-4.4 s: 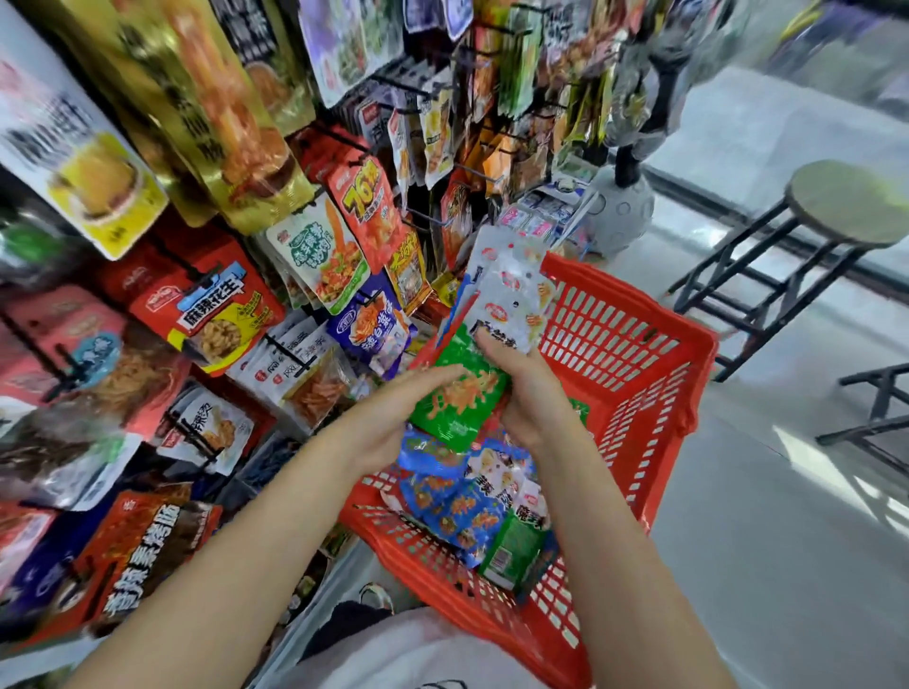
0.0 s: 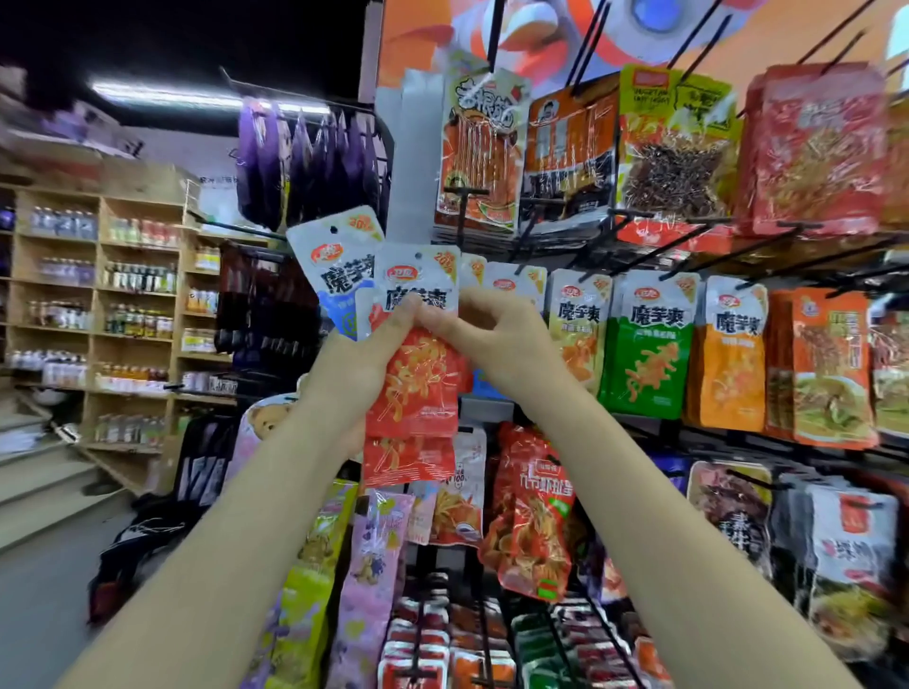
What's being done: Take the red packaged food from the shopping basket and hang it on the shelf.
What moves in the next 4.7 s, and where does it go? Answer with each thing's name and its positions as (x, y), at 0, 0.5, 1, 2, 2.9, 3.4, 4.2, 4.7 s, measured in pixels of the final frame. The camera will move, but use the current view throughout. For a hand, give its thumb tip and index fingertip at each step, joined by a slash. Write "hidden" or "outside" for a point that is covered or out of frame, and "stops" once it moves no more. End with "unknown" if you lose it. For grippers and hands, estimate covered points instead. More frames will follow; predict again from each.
red konjac snack packet: (416, 341) (479, 323) (467, 302) hidden hidden hidden hidden hidden
red konjac snack packet: hidden (401, 380) (384, 366) (459, 338) (459, 325) (463, 309) stops
blue konjac snack packet: hidden (309, 301) (287, 297) (346, 316) (389, 339) (519, 330) (533, 332) hidden
blue konjac snack packet: hidden hidden hidden (389, 401) (332, 353) (416, 374) (477, 350) (538, 320)
right hand: (423, 310)/(460, 341) (475, 280)/(496, 220) (452, 245)/(461, 213) (459, 294)/(479, 293) (477, 261)/(475, 249) (512, 277)/(549, 250) (554, 273)/(539, 291) (542, 259)/(556, 229)

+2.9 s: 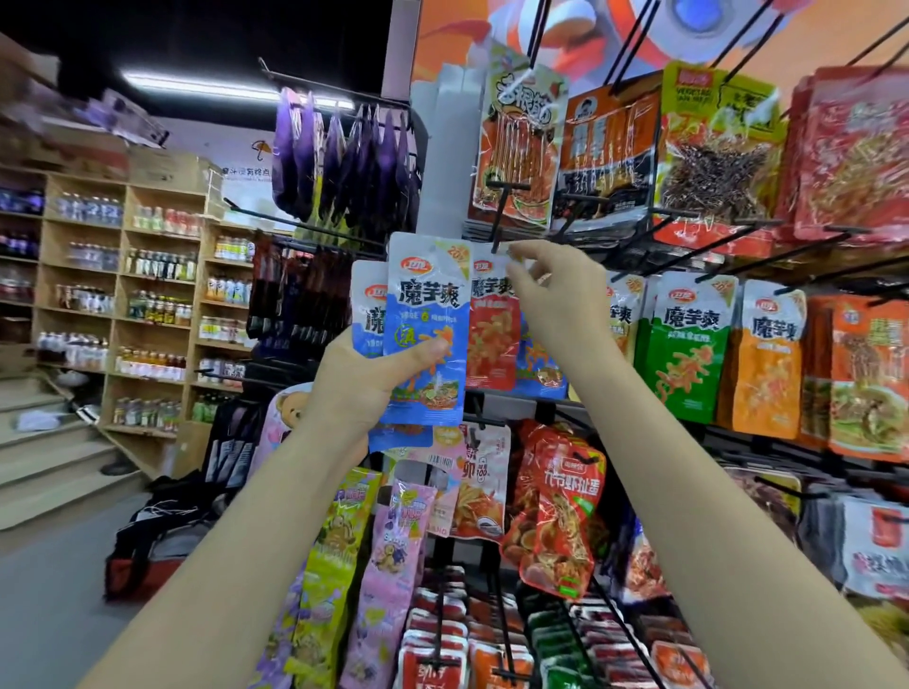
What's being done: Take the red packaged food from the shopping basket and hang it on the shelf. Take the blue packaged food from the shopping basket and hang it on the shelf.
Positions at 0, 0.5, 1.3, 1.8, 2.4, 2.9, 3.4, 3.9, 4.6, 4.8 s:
blue konjac snack packet: (426, 330) (554, 326) (569, 329) hidden hidden hidden hidden hidden hidden hidden
blue konjac snack packet: (372, 341) (458, 365) (531, 344) (598, 318) (586, 319) (536, 358) stops
left hand: (443, 346)/(427, 334) (456, 312)/(461, 323) (523, 311)/(517, 333) (544, 300)/(541, 311) (540, 304)/(538, 313) (502, 340)/(502, 291) (706, 469)/(699, 426) outside outside outside
right hand: (515, 256)/(512, 245) (550, 273)/(587, 248) (593, 270)/(576, 288) (581, 256)/(596, 226) (565, 253)/(563, 239) (541, 334)/(565, 273) (772, 471)/(760, 447) outside outside outside

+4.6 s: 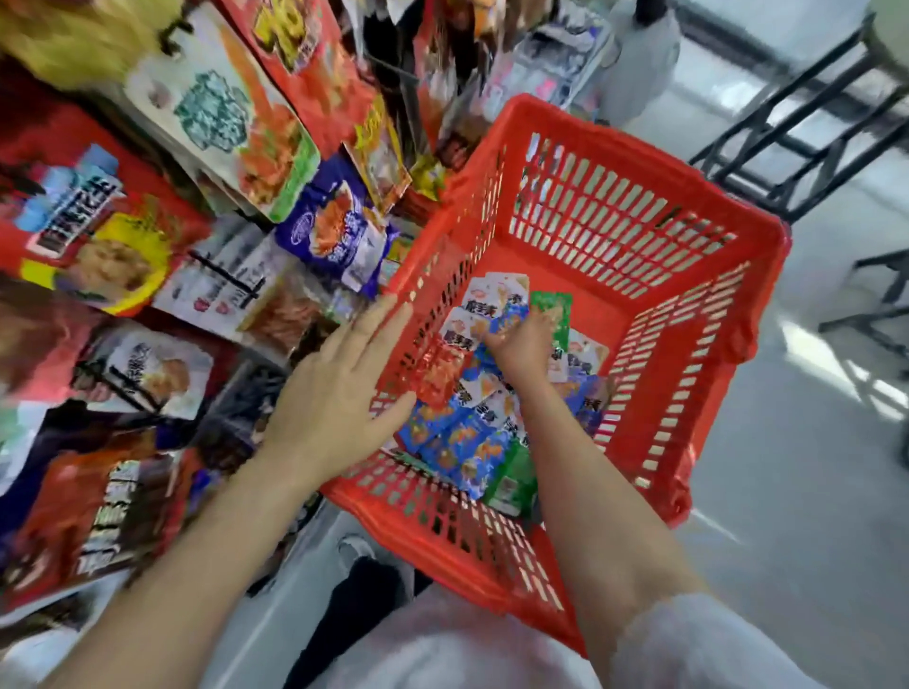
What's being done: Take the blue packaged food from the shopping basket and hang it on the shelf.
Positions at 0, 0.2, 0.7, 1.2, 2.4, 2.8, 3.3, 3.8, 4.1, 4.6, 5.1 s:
red konjac snack packet: (447, 358) (443, 363) (466, 353) hidden hidden hidden hidden hidden hidden hidden hidden
left hand: (415, 388)/(400, 302) (415, 391)/(402, 306) (425, 360)/(405, 289) unknown
right hand: (470, 321)/(519, 329) (449, 325)/(485, 321) (461, 297)/(475, 281) unknown

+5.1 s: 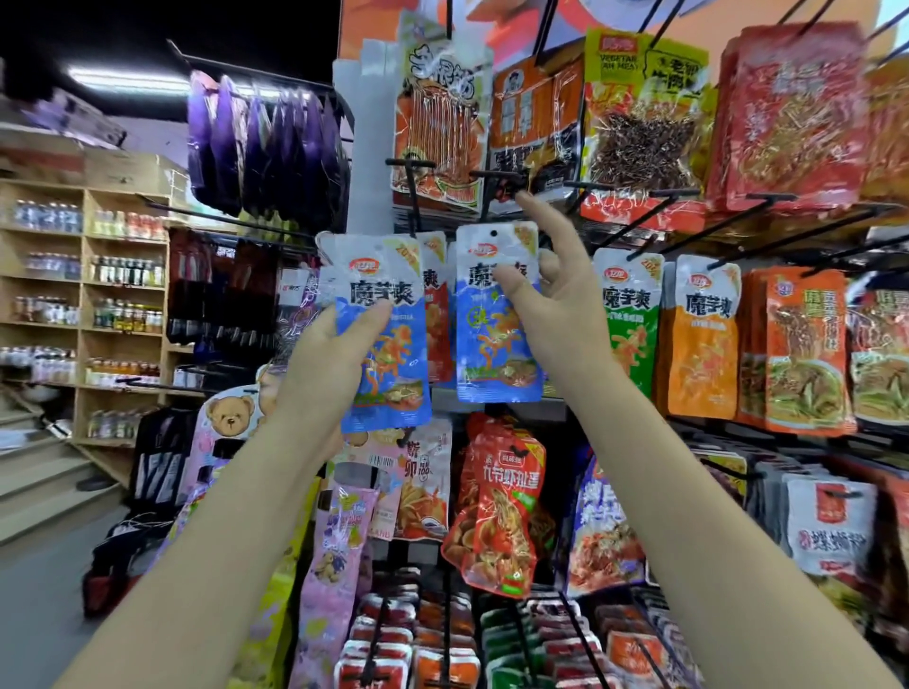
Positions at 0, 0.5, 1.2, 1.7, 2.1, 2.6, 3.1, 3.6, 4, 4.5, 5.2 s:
blue konjac snack packet: (381, 334) (409, 330) (496, 302) (487, 314) (465, 315) stops
left hand: (392, 297)/(392, 317) (413, 308)/(415, 337) (475, 304)/(468, 235) (463, 316)/(455, 258) (425, 335)/(428, 289) (674, 485)/(673, 434) outside outside outside outside outside
right hand: (499, 262)/(517, 201) (516, 263)/(505, 264) (498, 235)/(500, 215) (479, 260)/(488, 238) (466, 333)/(482, 271) (717, 501)/(709, 479) outside outside unknown

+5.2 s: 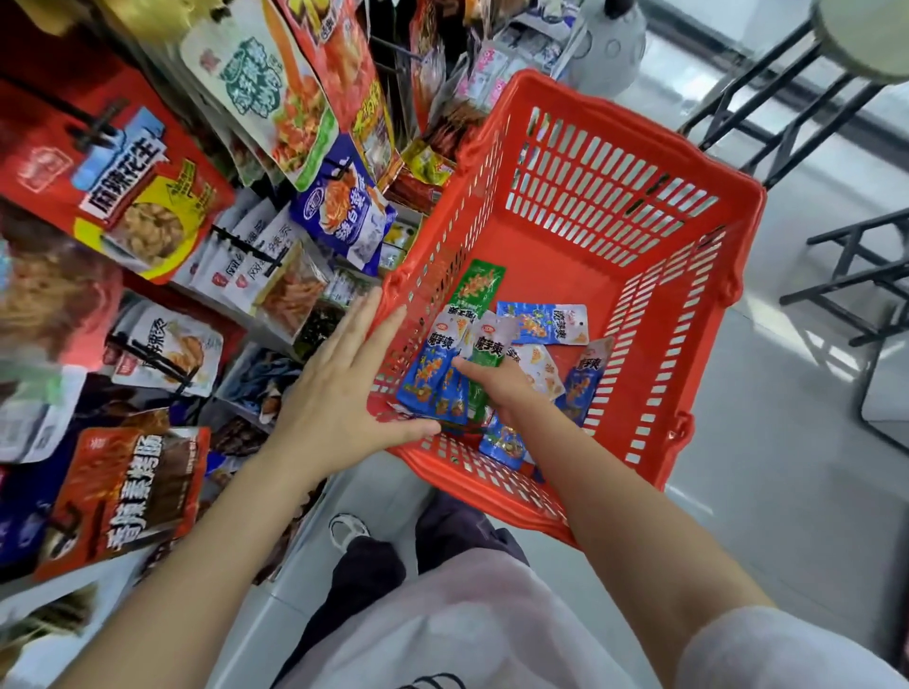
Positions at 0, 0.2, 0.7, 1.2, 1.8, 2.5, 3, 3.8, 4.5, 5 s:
blue konjac snack packet: (432, 364) (430, 366) (429, 370) (482, 351) hidden hidden hidden hidden hidden hidden
green konjac snack packet: (483, 362) (472, 339) (469, 334) (577, 289) hidden hidden hidden hidden hidden hidden
left hand: (442, 422)/(398, 299) (444, 418)/(399, 296) (444, 412)/(399, 296) (504, 332)/(441, 227) outside unknown
right hand: (443, 358)/(466, 358) (416, 340)/(434, 348) (414, 341)/(429, 353) (488, 334)/(477, 313) unknown

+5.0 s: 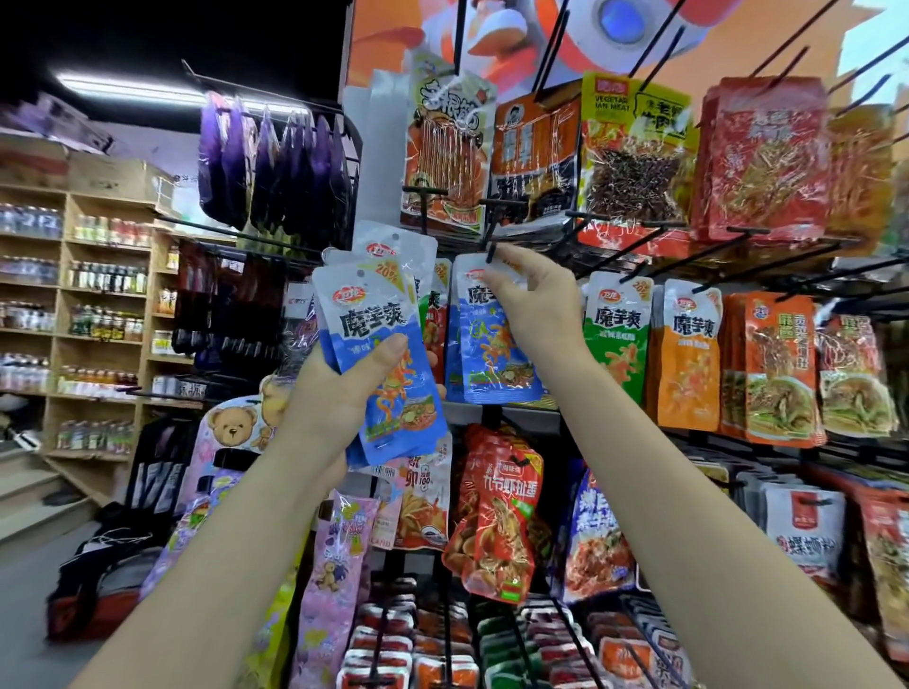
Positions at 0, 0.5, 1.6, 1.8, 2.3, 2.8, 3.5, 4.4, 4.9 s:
blue konjac snack packet: (384, 358) (466, 356) (455, 347) (455, 347) (455, 347) (455, 347) hidden hidden hidden
blue konjac snack packet: hidden (390, 353) (427, 355) (462, 335) (501, 313) (497, 312) (483, 331) hidden hidden
green konjac snack packet: (405, 259) (422, 256) (409, 256) (406, 305) (387, 335) (400, 333) (409, 323) (612, 361) (648, 337)
blue konjac snack packet: hidden hidden hidden (362, 311) (328, 330) (338, 324) (340, 315) (551, 326) (559, 359)
left hand: (402, 343)/(395, 319) (420, 322)/(418, 338) (441, 319)/(435, 333) (398, 300)/(417, 321) (367, 334)/(365, 334) (378, 328)/(379, 326) (385, 322)/(385, 316) (625, 340)/(584, 345) (613, 308)/(494, 306)
right hand: (486, 265)/(496, 240) (474, 302)/(484, 323) (430, 309)/(450, 328) (471, 306)/(485, 306) (506, 269)/(502, 235) (503, 255)/(505, 233) (492, 286)/(500, 268) (640, 299)/(661, 277) (646, 269)/(652, 264)

